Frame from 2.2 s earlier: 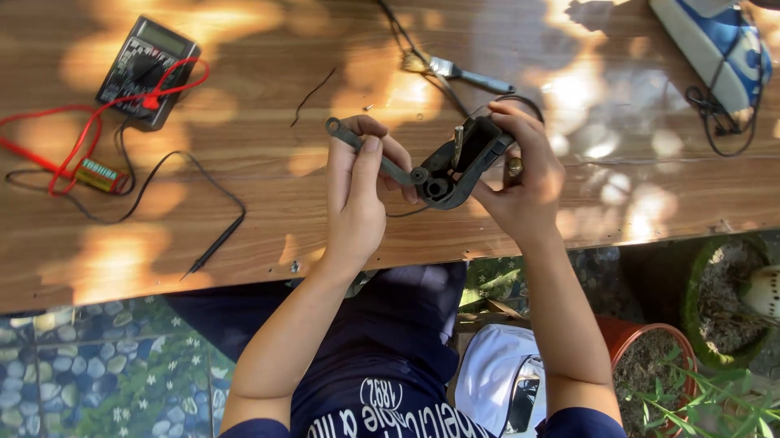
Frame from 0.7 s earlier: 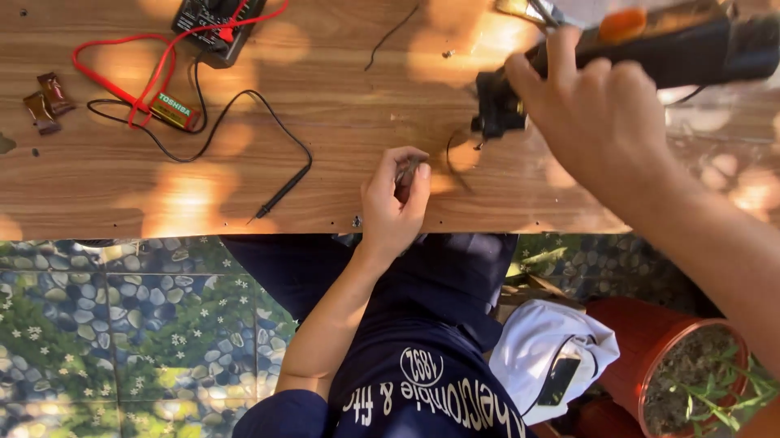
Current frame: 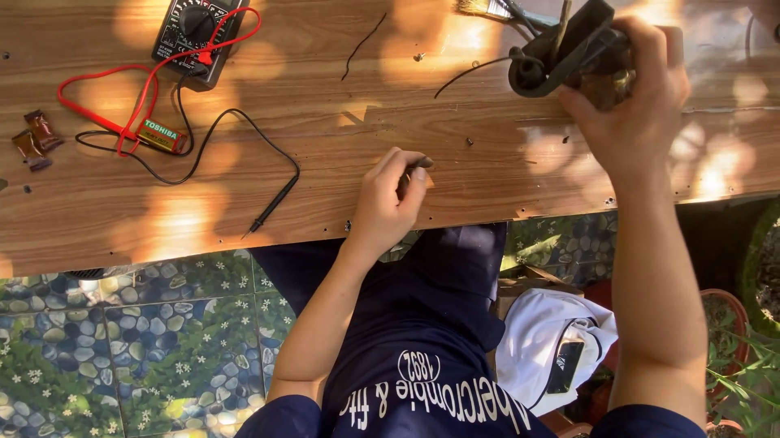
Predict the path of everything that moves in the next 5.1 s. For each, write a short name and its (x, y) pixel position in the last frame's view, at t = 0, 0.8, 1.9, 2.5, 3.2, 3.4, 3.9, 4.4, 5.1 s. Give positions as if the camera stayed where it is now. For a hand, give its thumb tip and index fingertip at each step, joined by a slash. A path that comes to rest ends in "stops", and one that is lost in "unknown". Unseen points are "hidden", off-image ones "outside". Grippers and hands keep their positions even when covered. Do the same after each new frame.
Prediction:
black plastic fan housing with orange knob: (579, 51) (634, 106) (618, 112) (622, 98) (614, 119) (616, 120) (639, 144) (743, 110) (769, 92)
small gray link arm: (417, 165) (355, 164) (406, 286) (379, 275) (439, 291) (449, 293) (484, 254) (476, 182) (727, 98)
clear-handled tester screwdriver: (623, 85) hidden (670, 142) (652, 134) (640, 150) (640, 153) hidden hidden hidden
left hand: (422, 170)/(432, 166) (357, 150)/(358, 140) (405, 294)/(419, 283) (376, 283)/(380, 270) (436, 295)/(442, 292) (447, 297)/(452, 295) (487, 259)/(486, 250) (477, 175)/(475, 168) (727, 111)/(735, 72)
right hand: (563, 84)/(615, 31) (596, 129)/(684, 90) (615, 116)/(687, 90) (600, 103)/(694, 64) (576, 127)/(634, 111) (571, 130)/(639, 102) (606, 154)/(682, 112) (756, 134)/(748, 83) outside/(765, 24)

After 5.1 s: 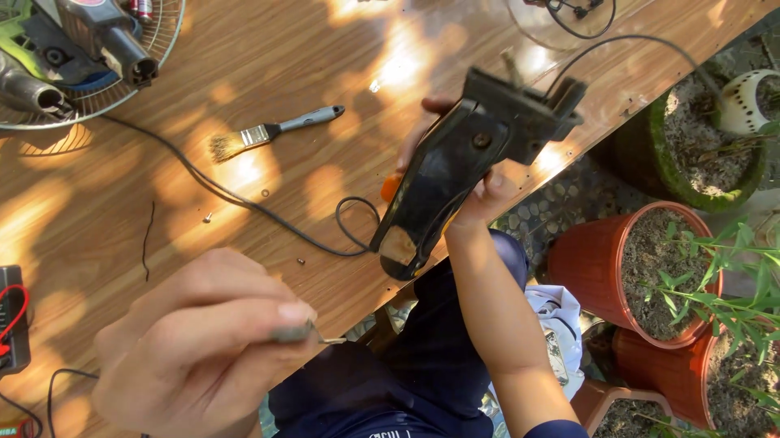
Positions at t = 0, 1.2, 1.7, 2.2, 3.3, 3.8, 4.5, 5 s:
black plastic fan housing with orange knob: (457, 164) (382, 198) hidden hidden (349, 162) (362, 171) (374, 174) (373, 171)
small gray link arm: (302, 333) (297, 204) hidden hidden (290, 191) (315, 211) (319, 218) (323, 222)
clear-handled tester screwdriver: hidden hidden (367, 279) (319, 283) (435, 209) (444, 213) (453, 204) (442, 203)
small dark screw: (301, 259) (301, 259) (301, 259) hidden (396, 172) hidden hidden hidden
left hand: (319, 334)/(293, 309) (384, 267)/(341, 151) unknown
right hand: (486, 175)/(423, 103) (405, 196)/(399, 136) (343, 264)/(341, 252) (308, 263)/(304, 263) (395, 175)/(409, 173) (406, 177)/(425, 180) (413, 182)/(408, 179) (408, 177)/(409, 188)

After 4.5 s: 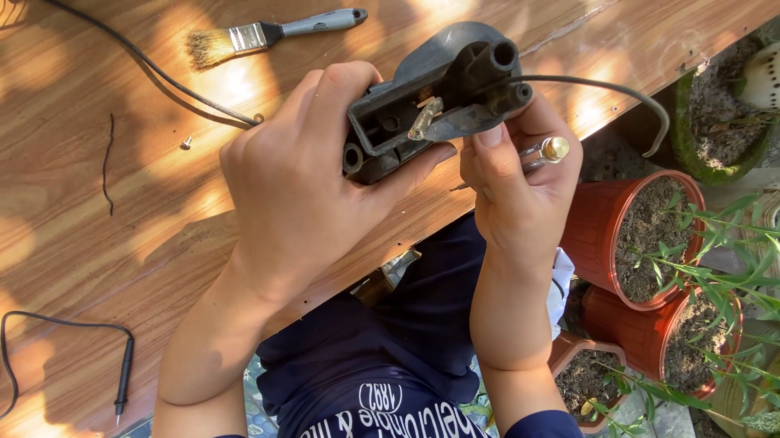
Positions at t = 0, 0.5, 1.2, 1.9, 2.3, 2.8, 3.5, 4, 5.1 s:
black plastic fan housing with orange knob: (436, 103) (437, 99) (441, 106) (424, 95) (405, 88) (389, 85) (409, 88) (476, 105) (441, 156)
small gray link arm: (352, 158) (359, 165) (366, 169) (343, 147) (328, 145) (313, 142) (337, 146) hidden hidden
clear-handled tester screwdriver: (534, 157) (522, 154) (530, 163) (526, 155) (525, 177) (533, 145) (521, 149) (556, 143) (509, 157)
left hand: (452, 140)/(367, 91) (447, 134)/(369, 91) (451, 138)/(377, 99) (446, 131)/(368, 93) (440, 121)/(363, 77) (433, 112)/(346, 74) (447, 119)/(373, 83) (482, 166)/(423, 69) (439, 208)/(434, 89)
right hand: (486, 120)/(472, 116) (485, 113)/(473, 128) (493, 122)/(482, 121) (488, 115)/(474, 121) (493, 119)/(484, 117) (495, 98)/(478, 106) (482, 99)/(478, 108) (517, 120)/(527, 78) (477, 164)/(481, 111)

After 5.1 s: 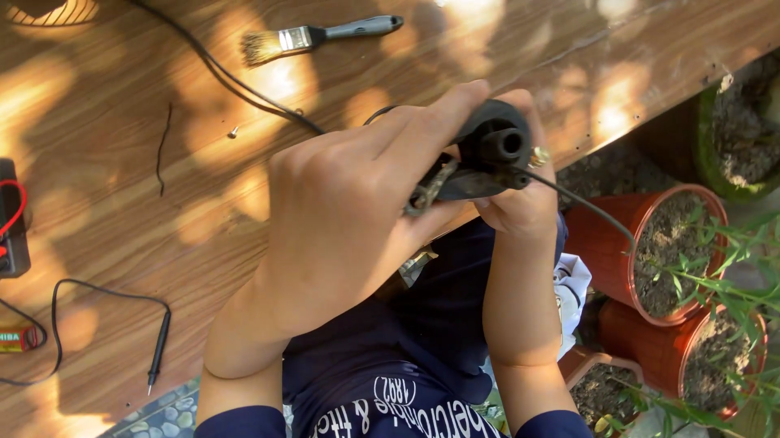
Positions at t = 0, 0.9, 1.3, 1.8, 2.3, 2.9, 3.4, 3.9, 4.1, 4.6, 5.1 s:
black plastic fan housing with orange knob: (475, 152) (451, 127) (443, 121) (443, 120) (447, 115) (477, 128) (483, 129) (488, 116) (493, 113) (495, 114) (486, 116)
small gray link arm: hidden (389, 183) (378, 182) (372, 182) (382, 184) (420, 205) (430, 202) (440, 193) (446, 194) stops
clear-handled tester screwdriver: (536, 158) (543, 187) (549, 219) (543, 214) (522, 225) (551, 224) (555, 217) (562, 206) (573, 208) (567, 203) (562, 201)
left hand: (469, 203)/(475, 90) (454, 143)/(452, 59) (444, 149)/(453, 59) (443, 140)/(454, 56) (460, 131)/(449, 49) (483, 144)/(476, 64) (477, 140)/(471, 60) (480, 133)/(473, 49) (480, 138)/(476, 54) (498, 133)/(474, 47) (478, 135)/(465, 49)
right hand: (506, 163)/(510, 115) (565, 195)/(563, 183) (575, 251)/(592, 236) (581, 238)/(575, 228) (534, 253)/(556, 238) (558, 240)/(572, 227) (534, 222)/(579, 221) (539, 205)/(569, 210) (546, 201)/(576, 197) (537, 193)/(570, 192) (533, 189)/(571, 193)

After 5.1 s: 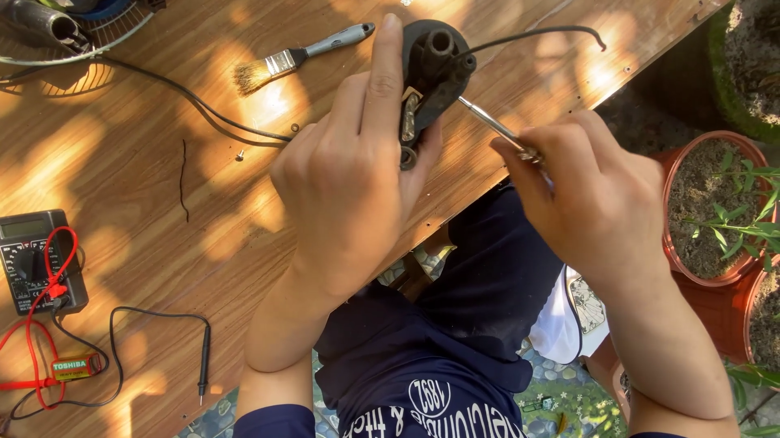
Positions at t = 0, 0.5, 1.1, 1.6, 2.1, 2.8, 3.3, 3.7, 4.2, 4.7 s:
black plastic fan housing with orange knob: (430, 83) (429, 77) (437, 87) (449, 106) (445, 93) (438, 85) (436, 93) (428, 84) (431, 77) (432, 78)
small gray link arm: (407, 158) (408, 157) (411, 167) (414, 183) (412, 173) (403, 162) (402, 162) (397, 164) (401, 155) (404, 152)
clear-handled tester screwdriver: (526, 152) (524, 150) (523, 161) (508, 154) (530, 162) (547, 160) (547, 147) (530, 152) (531, 147) (531, 145)
left hand: (433, 105)/(388, 23) (435, 105)/(389, 27) (446, 118)/(397, 33) (454, 121)/(415, 44) (447, 113)/(412, 38) (444, 105)/(398, 29) (447, 105)/(404, 37) (439, 101)/(396, 26) (442, 95)/(396, 20) (447, 90)/(396, 15)
right hand: (496, 147)/(534, 144) (488, 154)/(522, 131) (488, 168)/(526, 154) (505, 166)/(527, 180) (516, 163)/(524, 129) (551, 191)/(582, 189) (563, 172)/(577, 140) (556, 172)/(535, 180) (543, 166)/(532, 198) (542, 155)/(550, 167)

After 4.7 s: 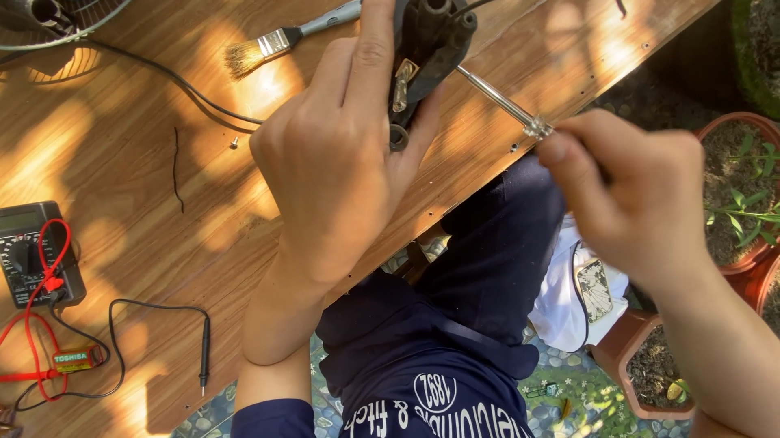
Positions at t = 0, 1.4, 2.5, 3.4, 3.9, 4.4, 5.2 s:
black plastic fan housing with orange knob: (427, 55) (436, 64) (431, 59) (437, 74) (423, 64) (418, 67) (386, 83)
small gray link arm: (397, 137) (404, 134) (395, 126) (400, 140) (384, 122) (370, 133) (336, 157)
clear-handled tester screwdriver: (536, 128) (534, 139) (545, 134) (534, 147) (530, 134) (506, 100) (469, 45)
left hand: (444, 69)/outside (444, 83)/outside (440, 80)/outside (442, 93)/(400, 13) (435, 85)/(402, 5) (422, 87)/outside (392, 92)/(367, 7)
right hand: (548, 139)/(557, 151) (544, 130)/(524, 167) (538, 131)/(551, 139) (530, 154)/(554, 161) (528, 143)/(546, 155) (456, 75)/(462, 55) (768, 276)/(658, 323)

